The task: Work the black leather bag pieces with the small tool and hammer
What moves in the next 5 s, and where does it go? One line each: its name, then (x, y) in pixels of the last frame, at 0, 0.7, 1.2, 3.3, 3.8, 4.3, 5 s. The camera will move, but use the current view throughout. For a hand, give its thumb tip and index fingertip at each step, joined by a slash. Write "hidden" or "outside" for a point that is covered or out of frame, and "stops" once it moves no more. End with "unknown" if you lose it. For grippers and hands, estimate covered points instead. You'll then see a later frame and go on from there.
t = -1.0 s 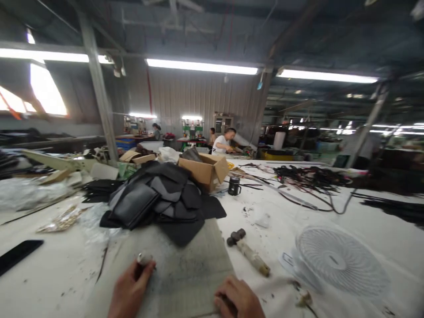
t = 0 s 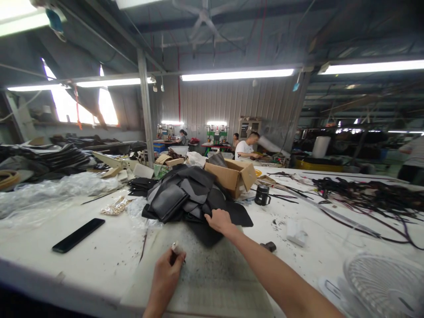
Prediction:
small white-handled tool: (176, 249) (174, 251) (174, 251) (182, 246) (215, 252) (217, 248) (219, 247)
black leather bag piece with ring: (242, 209) (251, 203) (298, 243) hidden hidden (235, 299) outside
left hand: (186, 252)/(184, 260) (183, 254)/(181, 261) (182, 255)/(180, 263) (192, 245)/(188, 250) (225, 263)/(223, 263) (231, 258)/(227, 262) (226, 253)/(225, 257)

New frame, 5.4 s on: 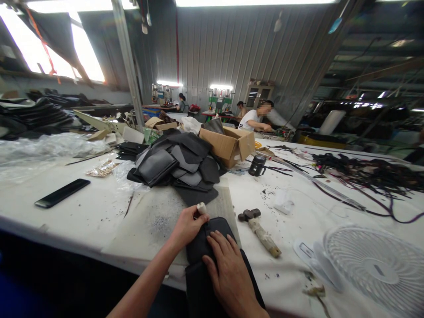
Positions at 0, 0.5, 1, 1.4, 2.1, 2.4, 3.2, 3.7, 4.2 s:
small white-handled tool: (202, 209) (201, 209) (200, 209) (200, 209) (199, 209) (201, 210) (208, 216) stops
hammer with wrapped handle: (260, 232) (260, 232) (260, 232) (260, 232) (260, 232) (260, 232) (260, 232) (255, 224) (257, 221)
black leather bag piece with ring: (212, 263) (212, 263) (211, 263) (211, 264) (211, 264) (210, 265) (220, 244) (225, 246) (225, 246)
right hand: (209, 256)/(206, 238) (209, 256)/(207, 238) (209, 256)/(206, 238) (209, 256)/(206, 239) (209, 256)/(206, 239) (209, 256)/(206, 238) (205, 254)/(209, 232) (259, 234)/(259, 229) (258, 220)/(257, 232)

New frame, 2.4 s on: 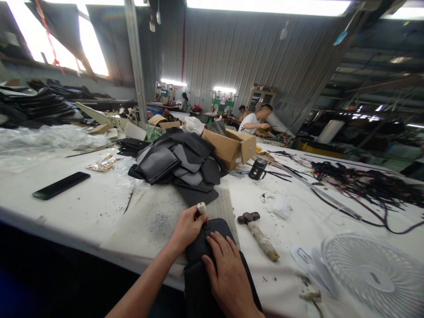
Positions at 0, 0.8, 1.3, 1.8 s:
small white-handled tool: (202, 209) (209, 216) stops
hammer with wrapped handle: (258, 236) (258, 236) (254, 226) (257, 224)
black leather bag piece with ring: (211, 265) (221, 244) (227, 247) (227, 247)
right hand: (208, 256)/(206, 238) (205, 254)/(209, 232) (258, 237)/(258, 232) (259, 222)/(256, 234)

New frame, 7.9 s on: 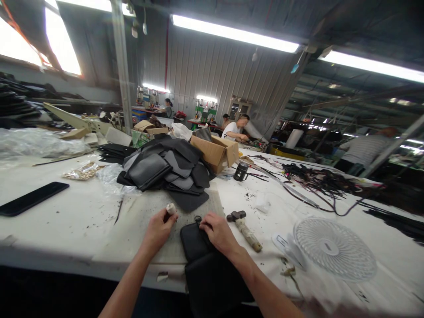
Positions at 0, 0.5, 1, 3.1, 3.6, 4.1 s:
right hand: (202, 224)/(200, 228) (230, 238)/(234, 252) (271, 305)/(260, 301) unknown

